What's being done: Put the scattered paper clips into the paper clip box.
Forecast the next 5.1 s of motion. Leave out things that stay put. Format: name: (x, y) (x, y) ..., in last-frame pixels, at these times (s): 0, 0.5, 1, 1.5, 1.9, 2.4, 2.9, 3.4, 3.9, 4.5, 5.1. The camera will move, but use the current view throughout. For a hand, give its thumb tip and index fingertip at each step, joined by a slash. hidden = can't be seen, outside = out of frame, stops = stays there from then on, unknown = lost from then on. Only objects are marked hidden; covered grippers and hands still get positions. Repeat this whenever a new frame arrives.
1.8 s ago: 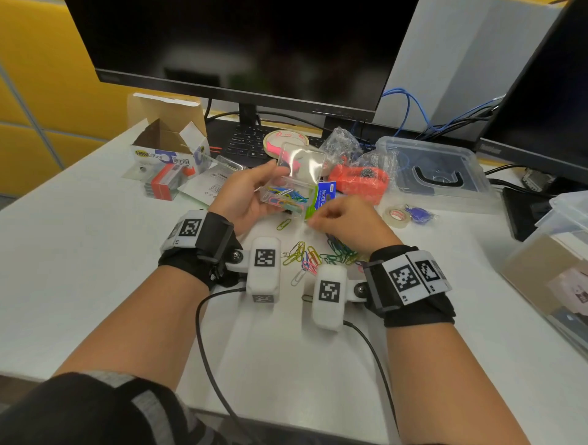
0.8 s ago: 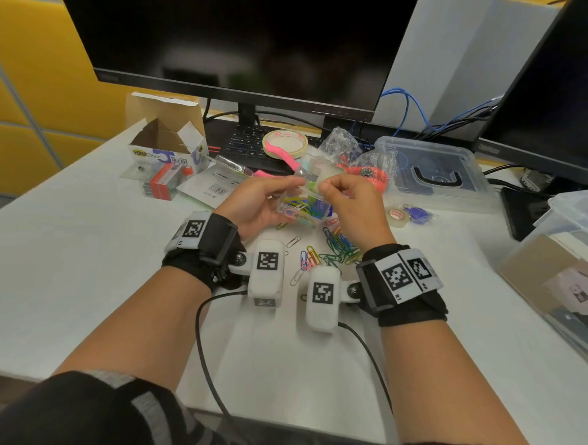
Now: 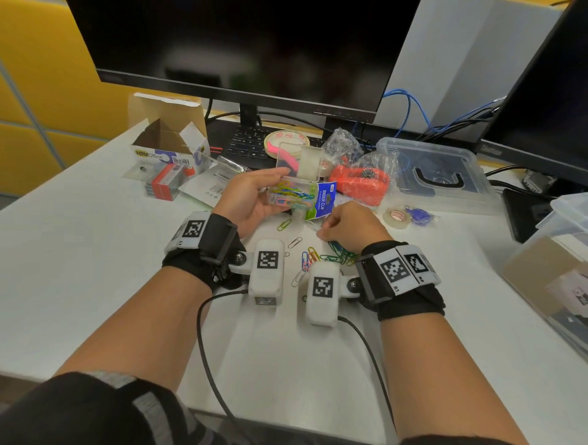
clear plastic paper clip box: (297, 193) (296, 197) (284, 186) (286, 188) (287, 189) (297, 200) (288, 191) (294, 196) (296, 194) (299, 197) (309, 208)
yellow-green paper clip: (285, 224) (285, 224) (282, 225) (297, 241) (300, 236) hidden hidden hidden hidden hidden hidden
silver paper clip: (295, 242) (295, 242) (295, 242) (295, 242) (295, 242) (295, 242) (294, 251) (310, 194) hidden hidden hidden
left hand: (279, 180)/(291, 171) (291, 180)/(302, 178) (270, 166)/(278, 163) (274, 169)/(281, 165) (274, 170)/(280, 166) (293, 179)/(303, 180) (276, 172)/(283, 169) (285, 176)/(291, 173) (286, 175)/(293, 173) (292, 178)/(296, 177) (300, 189)/(315, 188)
right hand: (318, 231)/(324, 233) (306, 193)/(303, 187) (280, 244)/(277, 220) (294, 239)/(302, 239) (298, 230)/(307, 237) (316, 185)/(308, 180) (295, 244)/(299, 239) (311, 195)/(316, 200) (328, 233)/(341, 237) (336, 199)/(336, 203) (321, 195)/(319, 192)

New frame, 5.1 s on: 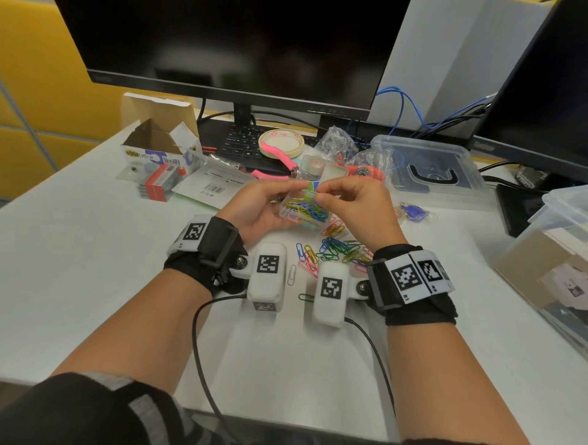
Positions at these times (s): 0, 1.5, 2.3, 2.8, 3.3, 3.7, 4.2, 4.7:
left hand: (295, 187)/(310, 187) (297, 187)/(312, 185) (290, 180)/(299, 177) (301, 188)/(316, 188) (294, 185)/(305, 185) (294, 185)/(304, 185) (294, 184)/(305, 183) (288, 176)/(298, 176)
right hand: (316, 193)/(314, 190) (317, 198)/(318, 199) (337, 219)/(341, 226) (314, 194)/(315, 196) (353, 205)/(348, 211) (319, 233)/(321, 232) (350, 175)/(341, 182) (346, 197)/(340, 207)

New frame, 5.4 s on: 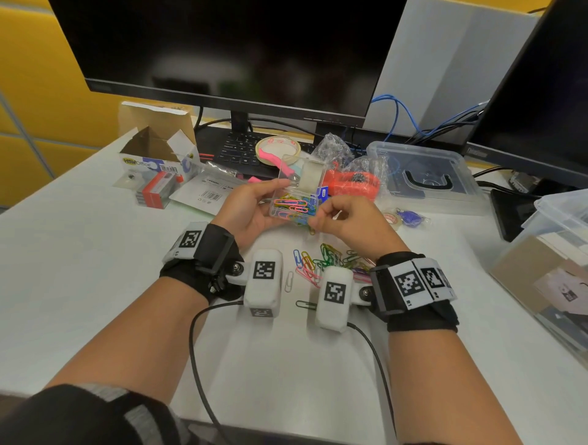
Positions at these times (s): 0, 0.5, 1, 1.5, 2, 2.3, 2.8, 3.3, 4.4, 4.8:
clear plastic paper clip box: (296, 204) (300, 206) (298, 204) (308, 213) (300, 205) (299, 205) (307, 209) (301, 206) (298, 201) (297, 200)
left hand: (287, 185)/(294, 183) (286, 185)/(299, 187) (286, 183)/(296, 183) (299, 191)/(314, 192) (292, 185)/(301, 184) (291, 187)/(301, 184) (298, 189)/(310, 189) (295, 187)/(302, 185) (287, 182)/(297, 179) (287, 183)/(295, 180)
right hand: (309, 219)/(316, 223) (328, 201)/(335, 216) (321, 239)/(327, 243) (317, 195)/(315, 200) (313, 257)/(325, 253) (313, 249)/(321, 252) (332, 199)/(328, 203) (325, 256)/(330, 252) (296, 257)/(309, 250) (308, 225)/(313, 232)

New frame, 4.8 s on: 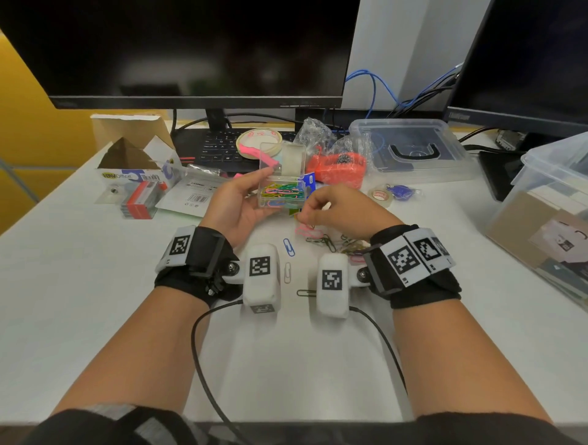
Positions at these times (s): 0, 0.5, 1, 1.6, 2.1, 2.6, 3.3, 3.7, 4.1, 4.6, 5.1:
clear plastic paper clip box: (284, 190) (300, 206) (300, 202) (283, 189) (286, 192) (287, 192) (287, 192) (287, 193) (293, 198) (306, 205) (318, 209)
left hand: (271, 174)/(279, 170) (286, 183)/(304, 184) (282, 185)/(299, 181) (264, 183)/(273, 171) (266, 185)/(277, 172) (269, 187)/(279, 175) (269, 187)/(279, 174) (269, 188)/(280, 175) (277, 190)/(290, 177) (292, 197)/(307, 184) (303, 200)/(316, 188)
right hand: (298, 214)/(304, 220) (303, 180)/(307, 187) (315, 168)/(315, 188) (320, 215)/(298, 212) (341, 215)/(332, 219) (336, 226)/(324, 221) (323, 228)/(327, 216) (328, 232)/(316, 227) (313, 194)/(312, 175) (315, 181)/(314, 166) (382, 226)/(383, 250)

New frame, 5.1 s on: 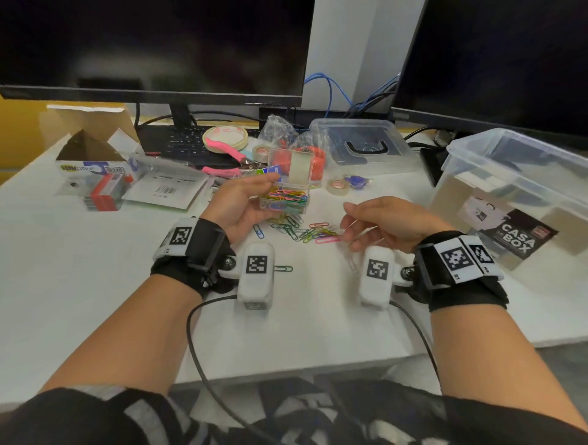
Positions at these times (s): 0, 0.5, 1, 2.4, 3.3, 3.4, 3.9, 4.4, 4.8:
clear plastic paper clip box: (285, 195) (265, 186) (241, 177) (268, 185) (278, 194) (276, 192) (271, 191) stops
bunch of colored paper clips: (306, 231) (284, 224) hidden (299, 222) stops
left hand: (271, 187)/(282, 176) (249, 181)/(261, 171) (223, 172)/(234, 162) (250, 181)/(260, 168) (262, 188)/(275, 174) (259, 187)/(272, 172) (257, 177)/(266, 170) stops
right hand: (340, 207)/(342, 228) (291, 213)/(285, 220) (263, 241)/(249, 241) (315, 206)/(317, 206) (286, 172)/(284, 170) (303, 167)/(300, 167) (297, 207)/(296, 209) (299, 166)/(299, 163) (302, 178)/(300, 183)

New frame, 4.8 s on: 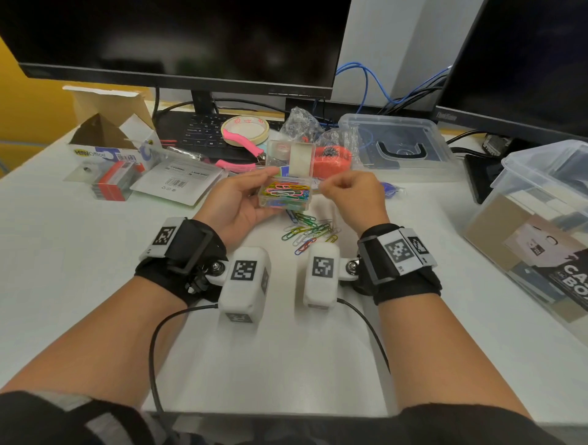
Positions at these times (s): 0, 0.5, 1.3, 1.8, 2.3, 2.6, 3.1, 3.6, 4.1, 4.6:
clear plastic paper clip box: (286, 191) (280, 188) (271, 182) (271, 183) (271, 183) (271, 184) (291, 201) (287, 199) (274, 186) (269, 184)
blue paper clip: (292, 217) (292, 217) (292, 217) (292, 217) (292, 217) (292, 217) (292, 217) (292, 217) (292, 217) (276, 220)
left hand: (269, 178)/(282, 171) (265, 173)/(275, 169) (250, 165)/(263, 163) (254, 169)/(264, 165) (256, 171)/(266, 166) (257, 171)/(265, 166) (278, 181)/(293, 178) (277, 198)/(289, 177) (262, 183)/(269, 168) (256, 171)/(262, 166)
right hand: (321, 182)/(319, 187) (314, 201)/(315, 210) (309, 198)/(300, 191) (296, 221)/(305, 218) (309, 204)/(309, 208) (310, 206)/(311, 199) (294, 179)/(292, 174) (299, 173)/(296, 174) (288, 218)/(286, 212) (283, 217)/(288, 215)

